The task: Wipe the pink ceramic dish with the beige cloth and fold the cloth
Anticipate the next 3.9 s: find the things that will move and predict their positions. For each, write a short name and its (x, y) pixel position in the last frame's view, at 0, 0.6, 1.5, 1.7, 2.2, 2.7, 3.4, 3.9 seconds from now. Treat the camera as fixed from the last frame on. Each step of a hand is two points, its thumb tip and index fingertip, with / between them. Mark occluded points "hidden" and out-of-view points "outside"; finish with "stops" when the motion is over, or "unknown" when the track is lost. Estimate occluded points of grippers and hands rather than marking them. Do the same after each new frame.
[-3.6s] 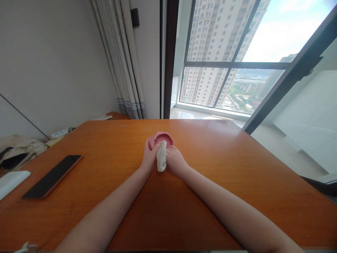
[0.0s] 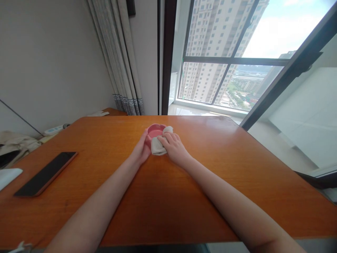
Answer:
pink ceramic dish: (156, 134) (156, 135) (152, 135) (153, 139) (158, 137) (158, 139) (164, 138) (162, 139)
beige cloth: (161, 143) (160, 144) (156, 144) (184, 132) (171, 139) (173, 138) (177, 135) (176, 136)
left hand: (148, 130)/(158, 132) (147, 130)/(158, 132) (148, 133)/(153, 131) (145, 134)/(147, 131) (156, 139)/(153, 135) (154, 136)/(154, 133) (156, 136)/(157, 134) unknown
right hand: (163, 145)/(157, 139) (162, 149)/(156, 143) (157, 151)/(149, 144) (183, 130)/(181, 121) (166, 140)/(173, 129) (169, 133)/(166, 130) (171, 133)/(169, 127) (171, 135)/(170, 129)

